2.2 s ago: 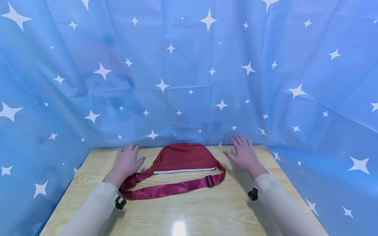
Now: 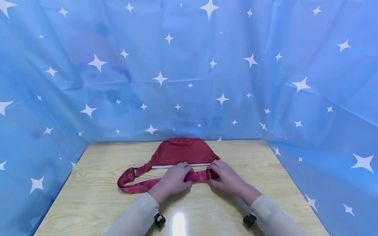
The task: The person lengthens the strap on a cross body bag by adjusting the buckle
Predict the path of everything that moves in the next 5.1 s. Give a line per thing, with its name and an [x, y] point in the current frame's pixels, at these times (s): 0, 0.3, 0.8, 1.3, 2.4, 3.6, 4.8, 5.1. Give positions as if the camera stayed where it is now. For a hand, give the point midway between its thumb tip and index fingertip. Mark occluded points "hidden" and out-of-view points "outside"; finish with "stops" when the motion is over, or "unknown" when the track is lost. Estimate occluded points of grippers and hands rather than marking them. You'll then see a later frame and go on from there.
left hand: [197, 179] [198, 176] [200, 175] [203, 174] [208, 172] [205, 172] [209, 170] [204, 172]

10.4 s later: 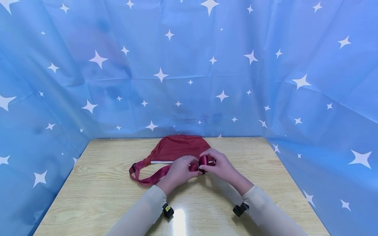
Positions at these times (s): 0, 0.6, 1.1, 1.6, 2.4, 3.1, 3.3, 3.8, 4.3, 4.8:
right hand: [205, 162] [203, 163] [203, 162] [209, 165] [210, 169] [219, 168] [212, 169] [208, 168] [219, 168] [210, 170]

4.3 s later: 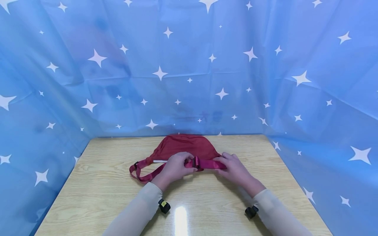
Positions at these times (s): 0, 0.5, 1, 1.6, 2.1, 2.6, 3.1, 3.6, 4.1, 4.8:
left hand: [200, 165] [201, 165] [200, 165] [198, 164] [199, 165] [200, 166] [195, 166] stops
right hand: [219, 166] [210, 168] [208, 166] [215, 166] [209, 168] [200, 167] [202, 165] stops

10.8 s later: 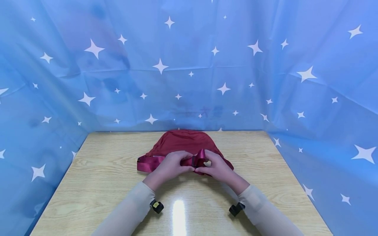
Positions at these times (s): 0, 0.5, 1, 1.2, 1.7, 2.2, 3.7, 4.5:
left hand: [199, 164] [190, 166] [195, 166] [197, 166] [198, 163] [198, 164] [192, 164] [192, 163]
right hand: [200, 166] [200, 165] [199, 165] [199, 165] [199, 166] [201, 159] [198, 152] [195, 161]

